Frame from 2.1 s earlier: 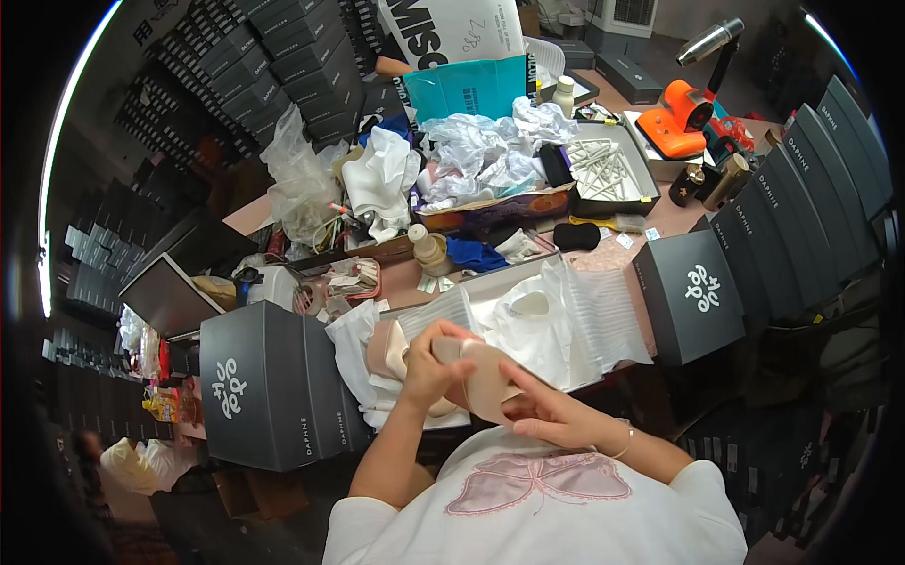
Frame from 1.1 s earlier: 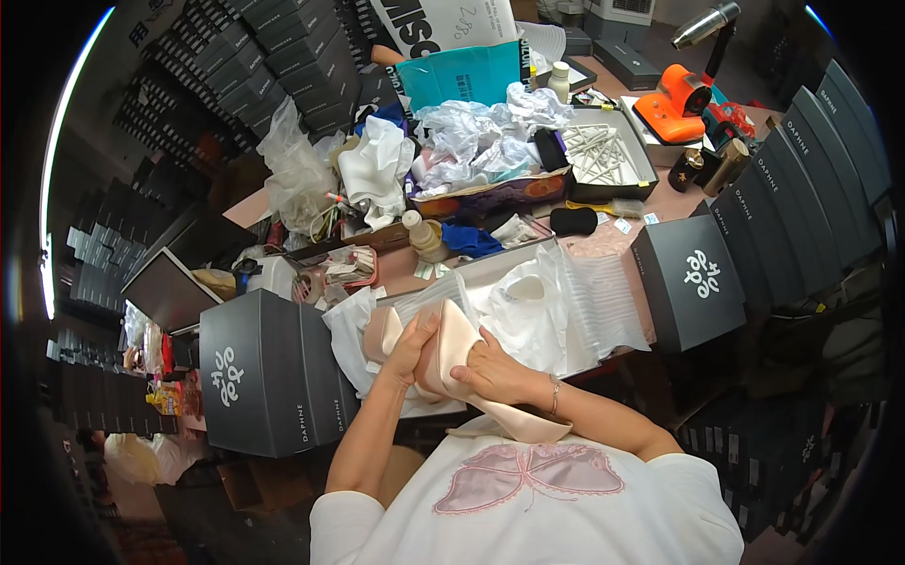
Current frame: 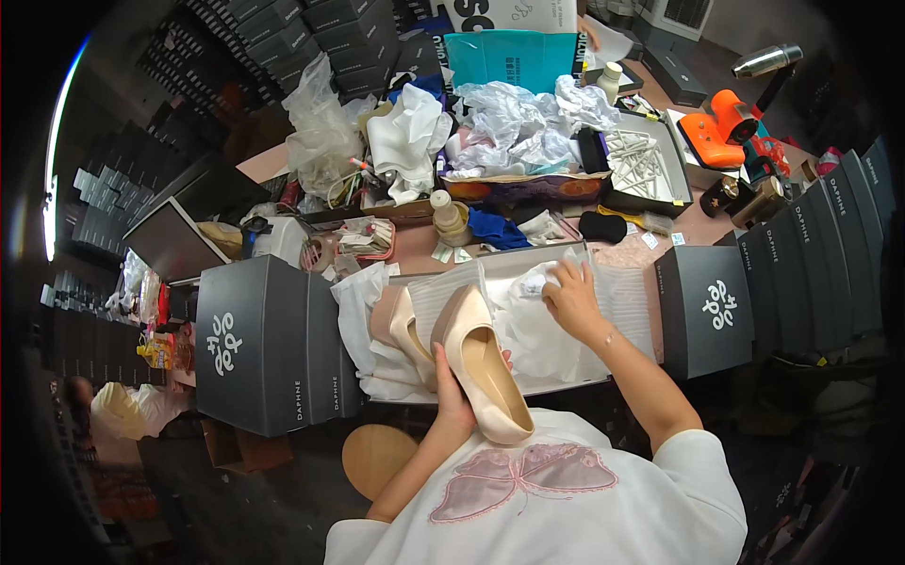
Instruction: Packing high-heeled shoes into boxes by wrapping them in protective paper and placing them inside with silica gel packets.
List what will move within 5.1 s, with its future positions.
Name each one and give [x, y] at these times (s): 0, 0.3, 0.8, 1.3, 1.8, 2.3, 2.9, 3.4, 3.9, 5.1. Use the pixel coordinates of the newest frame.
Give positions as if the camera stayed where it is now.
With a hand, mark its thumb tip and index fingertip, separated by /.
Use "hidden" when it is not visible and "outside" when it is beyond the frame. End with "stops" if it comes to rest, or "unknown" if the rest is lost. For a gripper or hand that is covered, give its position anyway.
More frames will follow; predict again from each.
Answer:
champagne satin high-heeled shoe: [478, 364] [487, 366] [473, 377] [475, 375] [483, 372] [491, 372] [490, 370] [503, 373] [519, 375] [547, 334]
white paper toe insert: [554, 274] [523, 304] [465, 357] [467, 355] [477, 350] [486, 351] [485, 347] [496, 353] [520, 344] hidden
left hand: [434, 344]/[489, 339] [451, 349]/[489, 340] [444, 359]/[485, 358] [446, 358]/[485, 358] [455, 352]/[494, 354] [464, 349]/[496, 345] [462, 352]/[503, 355] [474, 349]/[511, 348] [487, 339]/[535, 346] [411, 348]/[410, 322]
right hand: [551, 303]/[551, 297] [487, 365]/[492, 355] [546, 309]/[546, 294] [543, 338]/[540, 323] [524, 367]/[523, 349] [505, 353]/[505, 337] [546, 347]/[541, 327] [508, 368]/[505, 352] [528, 334]/[534, 281] [559, 350]/[551, 325]

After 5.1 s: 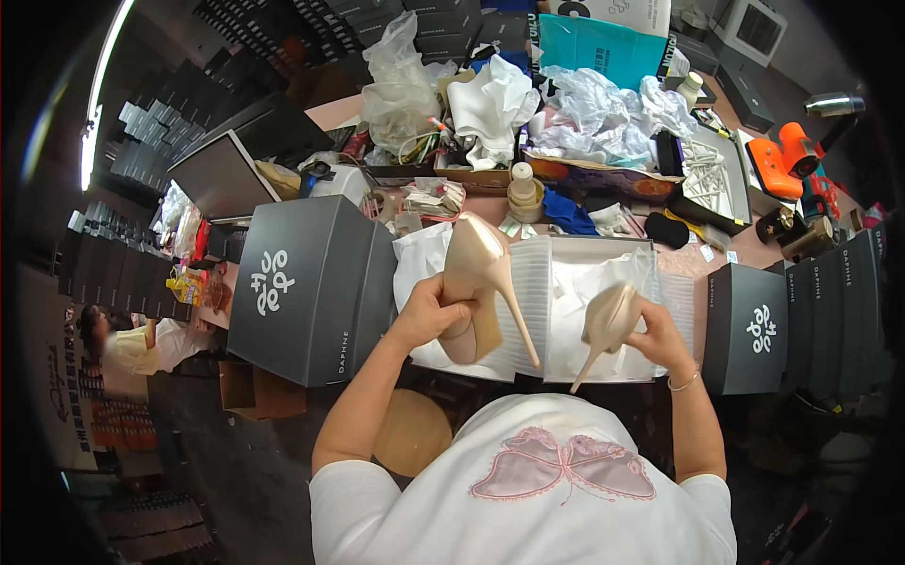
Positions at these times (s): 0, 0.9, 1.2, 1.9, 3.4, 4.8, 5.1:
champagne satin high-heeled shoe: [608, 322] [594, 318] [596, 319] [606, 314] [632, 355] [580, 364] [578, 363]
champagne satin high-heeled shoe: [477, 282] [540, 327] [544, 327] [522, 317] [533, 343] [522, 294] [522, 294]
left hand: [475, 315]/[477, 288] [530, 306]/[543, 295] [532, 303]/[545, 295] [501, 334]/[514, 317] [484, 372]/[512, 343] [553, 321]/[548, 298] [564, 338]/[550, 300]
right hand: [616, 339]/[613, 313] [612, 315]/[589, 284] [615, 311]/[589, 284] [622, 335]/[616, 313] [660, 379]/[636, 368] [605, 394]/[580, 374] [603, 397]/[576, 378]

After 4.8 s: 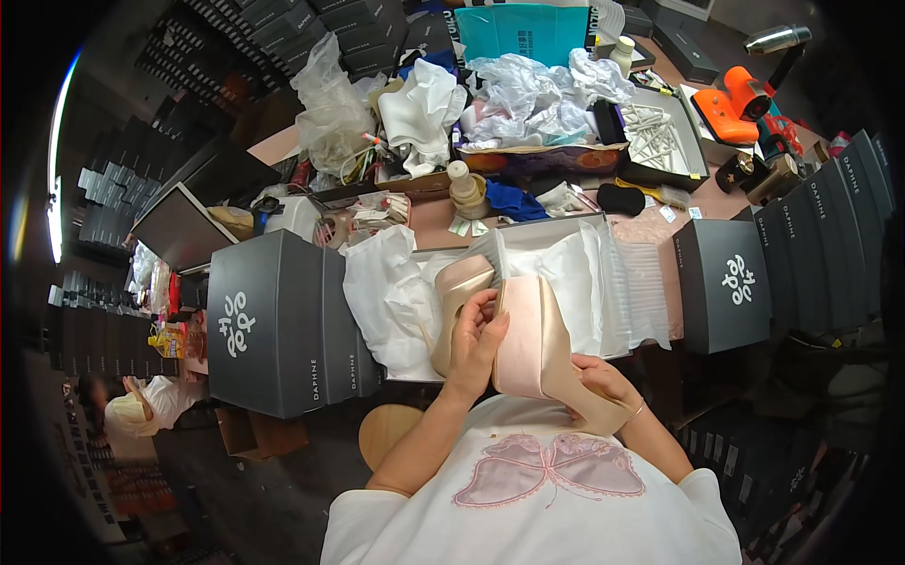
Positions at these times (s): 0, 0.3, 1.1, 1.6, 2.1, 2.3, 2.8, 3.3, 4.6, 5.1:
champagne satin high-heeled shoe: [544, 353] [543, 353] [549, 338] [546, 331] [547, 333] [548, 332] [550, 334] [550, 338] [545, 338] [542, 339]
left hand: [504, 315]/[500, 293] [519, 331]/[501, 294] [542, 380]/[506, 284] [539, 391]/[510, 288] [536, 390]/[511, 289] [538, 390]/[512, 288] [542, 394]/[516, 290] [550, 399]/[516, 293] [533, 377]/[504, 288] [531, 366]/[500, 291]
right hand: [578, 379]/[550, 362] [577, 382]/[547, 367] [594, 367]/[594, 341] [551, 386]/[550, 370] [556, 388]/[551, 374] [556, 387]/[550, 374] [565, 383]/[571, 369] [564, 377]/[574, 360] [569, 400]/[556, 327] [560, 399]/[557, 323]

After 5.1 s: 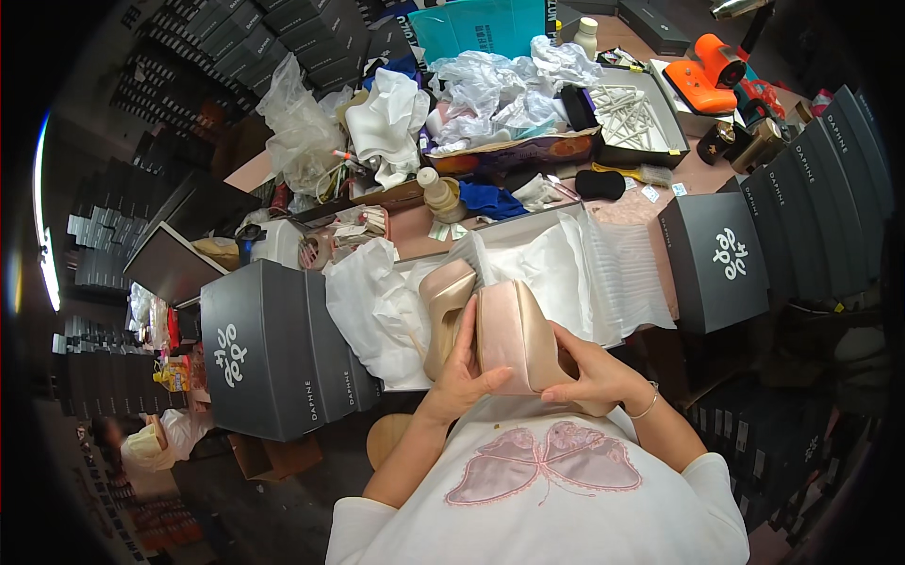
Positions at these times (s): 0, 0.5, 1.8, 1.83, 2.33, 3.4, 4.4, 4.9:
champagne satin high-heeled shoe: [523, 342] [521, 341] [538, 333] [541, 331] [526, 311] [587, 368] hidden hidden
white fabric dust bag: [549, 268] [549, 268] [549, 268] [549, 268] [549, 268] [531, 308] [637, 375] [613, 358]
left hand: [512, 371]/[477, 297] [507, 353]/[475, 295] [521, 414]/[527, 379] [509, 393]/[509, 358] [474, 287]/[489, 270] [490, 369]/[477, 334] [649, 487]/[679, 486] [618, 489]/[652, 483]
right hand: [547, 401]/[538, 323] [545, 401]/[539, 321] [551, 365]/[545, 325] [550, 366]/[545, 323] [580, 399]/[569, 341] [616, 378]/[592, 373] [637, 435]/[622, 405] [636, 384]/[605, 353]

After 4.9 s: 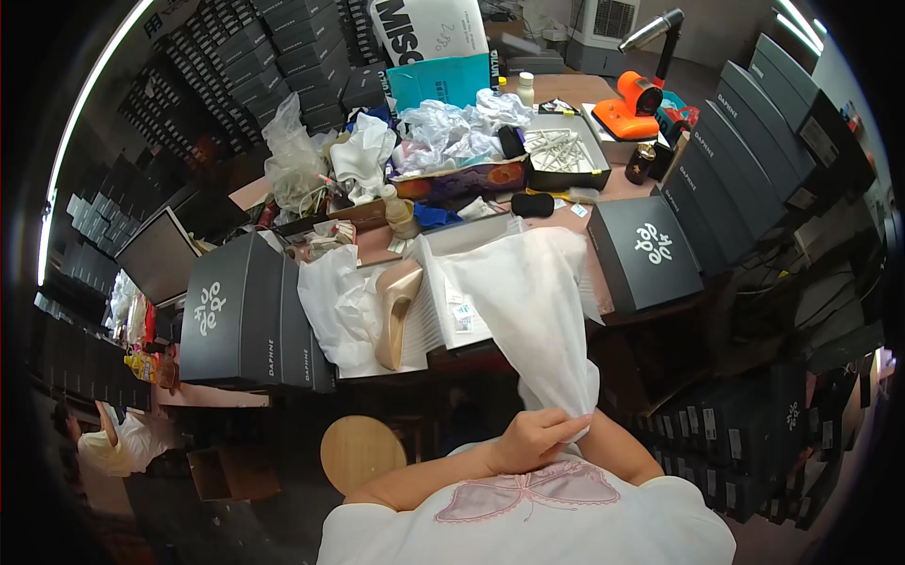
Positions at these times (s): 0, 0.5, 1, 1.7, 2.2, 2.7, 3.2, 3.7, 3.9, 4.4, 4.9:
champagne satin high-heeled shoe: [396, 308] [396, 308] [396, 308] [396, 308] [393, 307] [475, 279] [530, 246] [439, 300] [404, 304] [425, 269] [457, 290]
white fabric dust bag: [534, 311] [453, 251] [490, 248] [465, 292] [452, 279] [467, 239] stops
white fabric dust bag: [339, 305] [339, 305] [339, 305] [339, 305] [339, 305] [333, 301] [400, 233] [371, 267] [335, 275] [312, 213] [356, 252]
left hand: [561, 436]/[590, 415] [445, 301]/[442, 285] [488, 343]/[492, 287] [392, 323]/[372, 310] [382, 326]/[376, 313] [362, 271]/[344, 252] [453, 265]/[437, 280] [353, 311]/[356, 300] [330, 327]/[333, 296] [303, 270]/[310, 229] [361, 301]/[368, 267]
right hand: [560, 332]/[531, 316] [450, 314]/[452, 293] [533, 258]/[518, 251] [480, 320]/[486, 285] [481, 324]/[480, 269] [502, 328]/[493, 306] [574, 266]/[535, 259] [521, 306]/[467, 312] [459, 297]/[428, 310] [533, 258]/[468, 271] [538, 295]/[488, 301]

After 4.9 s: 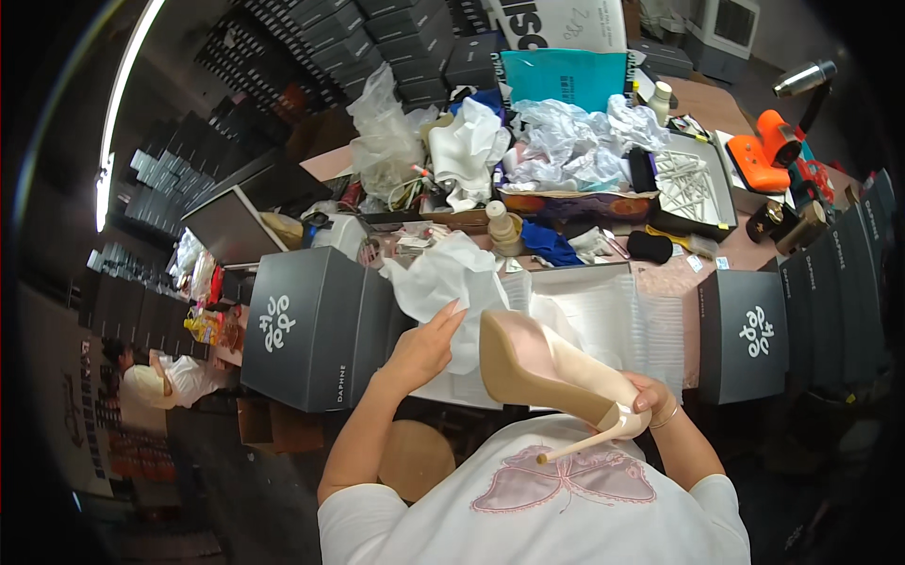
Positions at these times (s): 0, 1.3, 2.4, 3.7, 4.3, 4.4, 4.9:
white fabric dust bag: [448, 287] [677, 326] [696, 330] [683, 277] [524, 343] [533, 346] [576, 327]
ribbed translucent foam sheet: [515, 294] [515, 294] [586, 330] [603, 307] hidden hidden hidden
left hand: [446, 349]/[459, 311] [614, 434]/[651, 420] [572, 384]/[576, 376] [633, 301]/[651, 317] [469, 331]/[473, 286] [491, 316]/[497, 286] [557, 292]/[543, 276]
right hand: [636, 404]/[583, 381] [634, 332]/[642, 314] [569, 377]/[574, 354] [662, 307]/[671, 297] [643, 382]/[620, 355] [562, 437]/[574, 370] [582, 380]/[599, 332]

